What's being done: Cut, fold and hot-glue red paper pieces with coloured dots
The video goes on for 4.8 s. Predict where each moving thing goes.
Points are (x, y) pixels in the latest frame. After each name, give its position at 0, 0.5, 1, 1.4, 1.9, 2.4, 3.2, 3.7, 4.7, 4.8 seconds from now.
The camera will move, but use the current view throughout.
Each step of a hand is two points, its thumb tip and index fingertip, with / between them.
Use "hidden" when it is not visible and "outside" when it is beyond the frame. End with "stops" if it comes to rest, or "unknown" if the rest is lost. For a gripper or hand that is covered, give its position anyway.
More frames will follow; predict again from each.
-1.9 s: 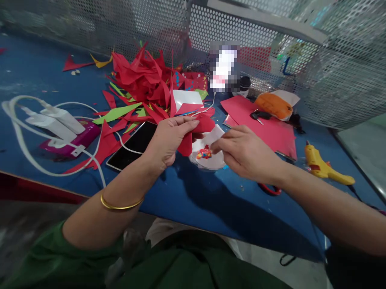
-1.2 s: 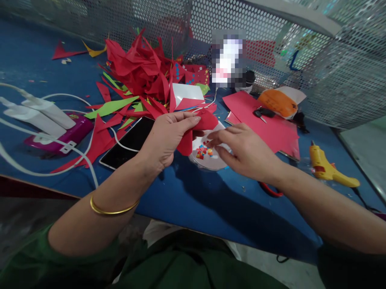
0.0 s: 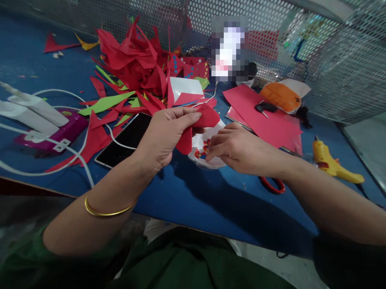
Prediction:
red folded paper cutout: (197, 124) (198, 125) (200, 124) (210, 129) (204, 131) (200, 131) (199, 130) (198, 128) (220, 137) (220, 138)
left hand: (205, 114)/(206, 116) (207, 115)/(206, 115) (209, 115)/(208, 116) (223, 124)/(217, 119) (218, 125)/(211, 122) (208, 124)/(207, 123) (204, 122)/(203, 122) (205, 123)/(202, 121) (219, 145)/(222, 144) (223, 146)/(222, 143)
right hand: (220, 152)/(206, 163) (229, 146)/(213, 152) (241, 137)/(226, 136) (284, 176)/(274, 171) (235, 158)/(223, 154) (216, 149)/(213, 152) (215, 146)/(214, 151) (219, 144)/(213, 144) (233, 148)/(226, 150) (232, 149)/(225, 151)

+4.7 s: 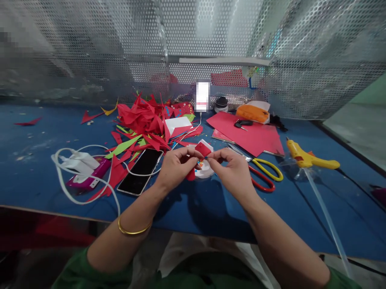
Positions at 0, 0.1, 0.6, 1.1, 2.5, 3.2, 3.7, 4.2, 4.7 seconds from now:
red folded paper cutout: (200, 154) (200, 155) (201, 155) (201, 155) (197, 171) stops

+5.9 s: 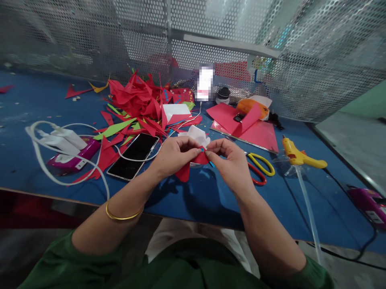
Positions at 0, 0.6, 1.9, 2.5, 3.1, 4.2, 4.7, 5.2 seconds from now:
red folded paper cutout: (194, 162) (193, 161) (209, 164) (216, 159) (219, 156) (215, 160) (214, 161) (210, 181)
small blue dot: (203, 150) hidden hidden (228, 148) (230, 147) (228, 150) (224, 153) (219, 174)
left hand: (202, 151)/(202, 151) (202, 150)/(202, 150) (222, 151)/(222, 154) (222, 123)/(222, 127) (204, 114)/(197, 134) (216, 125)/(207, 135) (215, 157)/(212, 163) (209, 175)/(207, 181)
right hand: (207, 153)/(207, 150) (206, 153)/(207, 150) (227, 153)/(227, 151) (236, 149)/(236, 148) (238, 150)/(238, 148) (235, 153)/(237, 151) (234, 151)/(229, 150) (224, 160)/(219, 162)

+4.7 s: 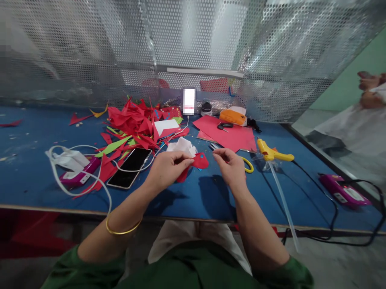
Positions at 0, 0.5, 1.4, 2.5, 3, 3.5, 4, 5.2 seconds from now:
red folded paper cutout: (194, 164) (195, 182) stops
blue paper strip: (200, 165) (200, 165) (190, 139) (162, 127) (164, 130) stops
scissors with red and yellow handles: (244, 163) (244, 163) (227, 159) (201, 141) (195, 151) (194, 151) stops
small blue dot: (202, 157) (203, 175) stops
left hand: (193, 160)/(192, 165) (193, 176)/(193, 182) (200, 149)/(195, 155) (178, 139)/(175, 140) (181, 141)/(177, 141) (180, 141)/(179, 140) stops
right hand: (212, 155)/(210, 155) (208, 163)/(205, 166) (225, 165)/(224, 160) (199, 150)/(202, 139) (195, 164)/(196, 152) (195, 163)/(194, 153) (194, 165)/(192, 155) (194, 165)/(190, 157)

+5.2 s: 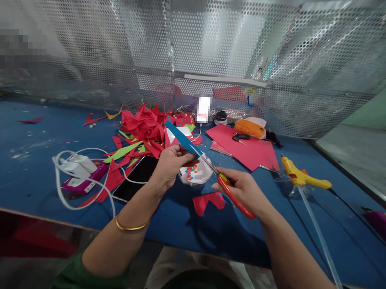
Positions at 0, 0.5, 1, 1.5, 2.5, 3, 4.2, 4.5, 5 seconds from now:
blue paper strip: (183, 139) (183, 139) (183, 138) (187, 142) (188, 144) (188, 144) (193, 149) (192, 149) (198, 153)
left hand: (199, 154)/(194, 150) (195, 147)/(192, 152) (194, 147)/(190, 153) (197, 149)/(195, 156) (194, 146)/(190, 151) (192, 146)/(190, 151) (193, 144)/(189, 149) (192, 144)/(189, 149) (195, 149)/(194, 153)
right hand: (212, 185)/(207, 173) (211, 181)/(210, 177) (210, 185)/(209, 171) (211, 183)/(208, 173) (211, 183)/(209, 175) (209, 185)/(208, 172) (210, 183)/(208, 177) (210, 185)/(208, 172) (210, 183)/(210, 181)

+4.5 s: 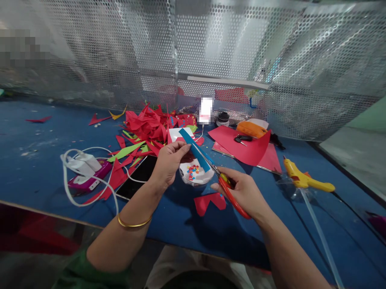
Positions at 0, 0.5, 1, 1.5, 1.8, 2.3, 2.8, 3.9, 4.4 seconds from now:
blue paper strip: (195, 149) (200, 154) (200, 154) (199, 157) (203, 158) (204, 160) (203, 161) (205, 163) (187, 140)
scissors with red and yellow handles: (219, 174) (220, 175) (220, 174) (219, 175) (219, 175) (220, 174) (219, 174) (219, 175) (235, 162)
left hand: (195, 145)/(191, 149) (198, 149)/(196, 154) (198, 146)/(196, 152) (195, 144)/(192, 149) (197, 148)/(195, 151) (198, 149)/(196, 153) (194, 144)/(191, 149) (198, 148)/(197, 151) (171, 130)/(168, 133)
right hand: (212, 185)/(210, 172) (212, 183)/(212, 181) (213, 183)/(213, 180) (211, 185)/(212, 172) (211, 184)/(214, 180) (212, 184)/(215, 183) (211, 185)/(213, 179) (211, 185)/(213, 183) (224, 167)/(227, 161)

